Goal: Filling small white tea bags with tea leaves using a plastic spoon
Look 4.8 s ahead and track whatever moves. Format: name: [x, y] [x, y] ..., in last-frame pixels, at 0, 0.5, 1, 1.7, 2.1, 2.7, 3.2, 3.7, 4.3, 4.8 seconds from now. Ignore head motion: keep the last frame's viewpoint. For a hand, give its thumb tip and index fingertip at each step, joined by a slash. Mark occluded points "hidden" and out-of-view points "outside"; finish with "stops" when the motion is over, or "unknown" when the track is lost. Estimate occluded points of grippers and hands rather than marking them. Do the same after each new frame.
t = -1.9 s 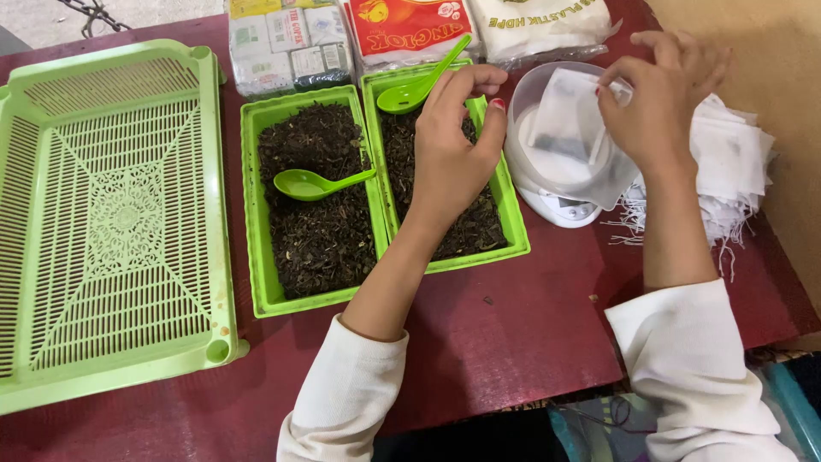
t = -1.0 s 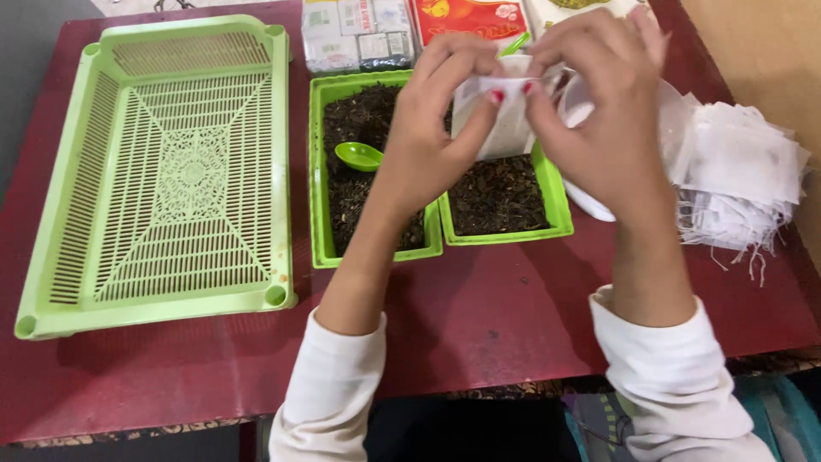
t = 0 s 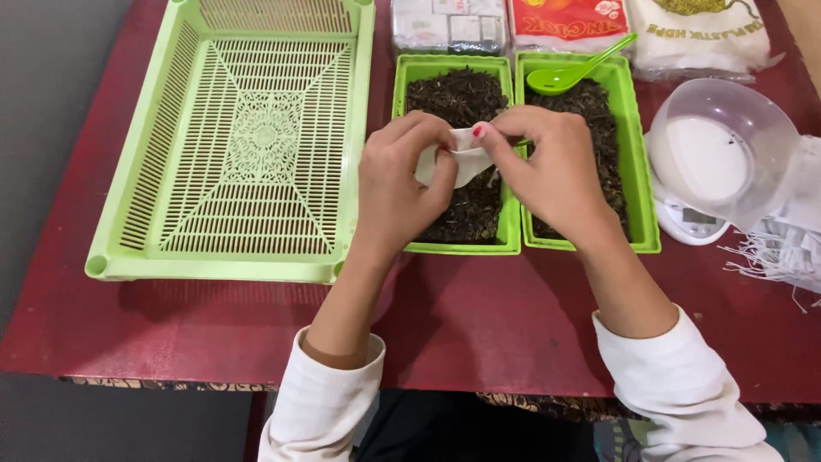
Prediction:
small white tea bag: [457, 157] [466, 144] [438, 141] [404, 130] [407, 148] [407, 120] [413, 113] [417, 110] [422, 115] [423, 117]
green plastic spoon: [505, 143] [505, 143] [480, 146] [480, 102] [464, 144] [477, 134] [473, 109] [468, 132] [469, 128] [470, 121]
left hand: [442, 148]/[451, 155] [436, 145]/[447, 141] [413, 117]/[419, 132] [374, 126]/[382, 124] [376, 119]/[380, 118] [398, 105]/[407, 102] [406, 105]/[417, 103] [415, 108]/[425, 106] [422, 114]/[434, 111] [423, 114]/[438, 112]
right hand: [484, 127]/[484, 154] [514, 120]/[484, 86] [502, 148]/[504, 122] [496, 119]/[477, 116] [484, 133]/[471, 137] [509, 122]/[492, 128] [498, 123]/[478, 121] [497, 131]/[477, 130] [495, 124]/[477, 121] [493, 117]/[481, 113]

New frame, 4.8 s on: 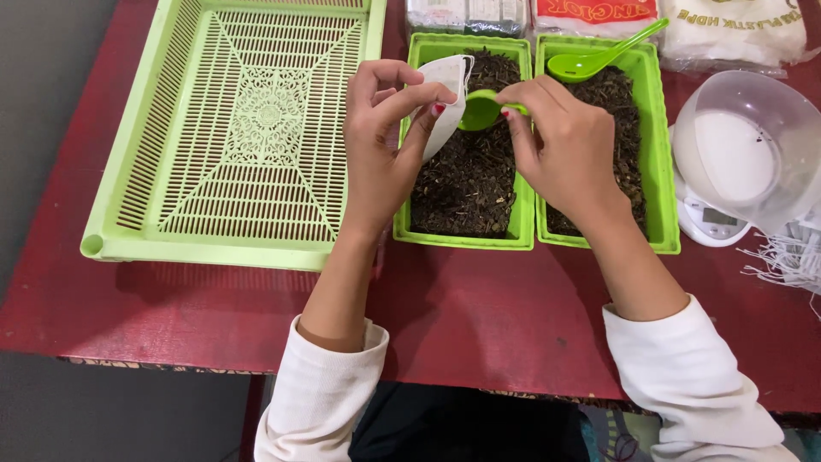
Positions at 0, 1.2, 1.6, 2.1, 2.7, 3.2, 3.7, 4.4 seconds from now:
green plastic spoon: [488, 109] [475, 129] [494, 100] [468, 129] [472, 149] [470, 152] [488, 135] [478, 167]
left hand: [439, 99]/[454, 98] [427, 95]/[443, 91] [428, 93]/[442, 89] [423, 93]/[437, 85] [419, 85]/[430, 84] [412, 84]/[424, 79] stops
right hand: [512, 105]/[500, 101] [494, 127]/[481, 122] [524, 100]/[509, 101] [488, 124]/[479, 123] [487, 134]/[482, 135] [486, 132]/[481, 133] [516, 108]/[509, 116] [501, 144]/[487, 150]

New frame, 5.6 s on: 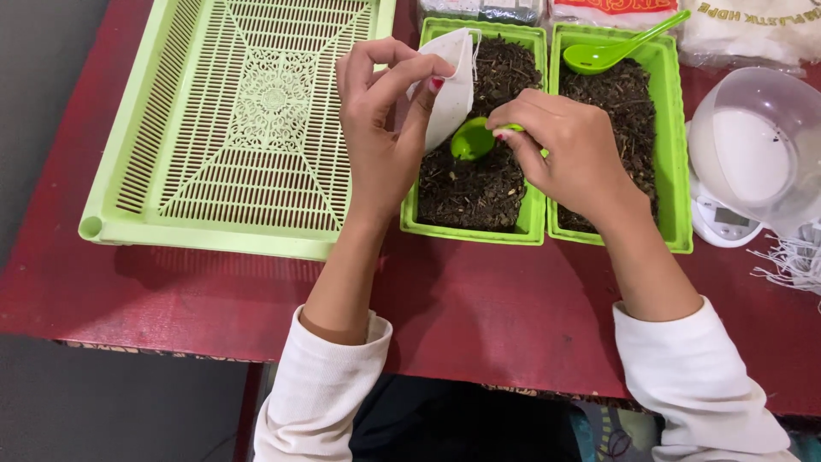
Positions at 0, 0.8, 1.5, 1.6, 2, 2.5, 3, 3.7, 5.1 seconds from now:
green plastic spoon: [484, 135] [471, 136] [473, 161] [472, 151] [485, 143] [479, 155] [495, 147] [514, 130] [509, 191]
right hand: [504, 124]/[492, 128] [499, 132]/[480, 135] [486, 144]/[482, 143] [486, 139]/[479, 143] [504, 119]/[498, 120] [495, 133]/[497, 135] [521, 116]/[516, 122] [548, 97]/[539, 107] [511, 170]/[504, 183]

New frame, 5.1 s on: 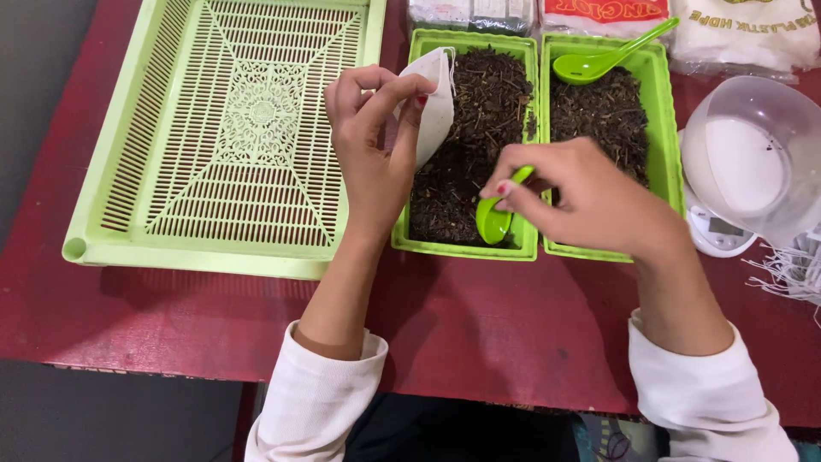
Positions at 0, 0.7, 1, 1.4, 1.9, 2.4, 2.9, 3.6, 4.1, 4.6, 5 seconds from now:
small white tea bag: [430, 105] [434, 105] [429, 100] [398, 84] [407, 90] [410, 94] [412, 94] [413, 92] [415, 94] [439, 99] [477, 138]
green plastic spoon: [500, 207] [499, 145] [483, 185] [532, 65] [477, 141] [510, 160] [484, 102] [488, 120] [513, 120] [545, 102] [615, 102]
left hand: [420, 92]/[431, 86] [422, 95]/[431, 85] [414, 90]/[425, 82] [374, 78]/[388, 70] [393, 82]/[406, 79] [400, 84]/[412, 83] [407, 88]/[417, 86] [404, 87]/[414, 85] [406, 87]/[415, 86] [435, 99]/[443, 99] [474, 142]/[493, 142]
right hand: [502, 186]/[495, 198] [524, 134]/[513, 150] [484, 176]/[480, 179] [556, 76]/[540, 65] [500, 172]/[478, 159] [536, 191]/[522, 185] [499, 97]/[488, 97] [511, 94]/[496, 112] [558, 97]/[532, 111] [630, 69]/[586, 89] [730, 53]/[661, 81]

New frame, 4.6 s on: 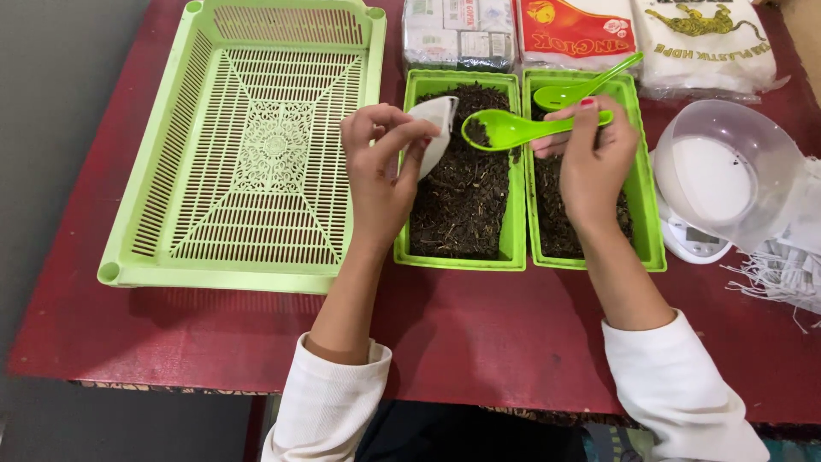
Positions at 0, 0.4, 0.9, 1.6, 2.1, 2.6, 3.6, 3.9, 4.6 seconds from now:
small white tea bag: [432, 131] [467, 164] [475, 170] [475, 173] [469, 161] [448, 152] [427, 135] [431, 136] [423, 133]
green plastic spoon: [526, 130] [581, 130] [564, 137] [540, 141] [546, 130] [588, 109] [521, 133] [515, 127] [490, 154]
left hand: [429, 132]/[435, 132] [464, 167]/[481, 167] [478, 173]/[489, 178] [472, 170]/[487, 173] [461, 156]/[474, 157] [429, 138]/[443, 134] [413, 129]/[425, 122] [419, 131]/[432, 124] [410, 131]/[420, 121]
right hand: [596, 100]/[561, 118] [666, 91]/[618, 112] [628, 111]/[597, 125] [574, 145]/[562, 159] [578, 168]/[569, 153] [653, 125]/[627, 111] [518, 132]/[536, 150] [520, 129]/[530, 137] [499, 156]/[506, 172]

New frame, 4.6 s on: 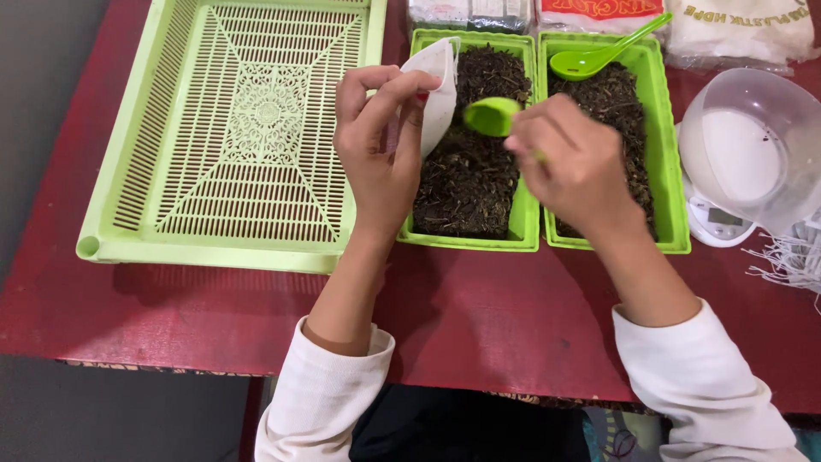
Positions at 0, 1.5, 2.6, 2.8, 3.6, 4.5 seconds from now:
small white tea bag: [434, 94] [441, 100] [479, 130] [464, 114] [436, 92] [440, 92]
green plastic spoon: [505, 123] [529, 110] [542, 85] [590, 78] [519, 129] [504, 140]
left hand: [418, 92]/[430, 79] [429, 92]/[444, 84] [474, 124]/[488, 126] [453, 104]/[469, 105] [424, 89]/[438, 82] [425, 89]/[440, 81]
right hand: [515, 125]/[523, 143] [563, 81]/[560, 108] [583, 138]/[565, 118] [660, 87]/[627, 87] [533, 118]/[542, 130] [528, 119]/[525, 133]

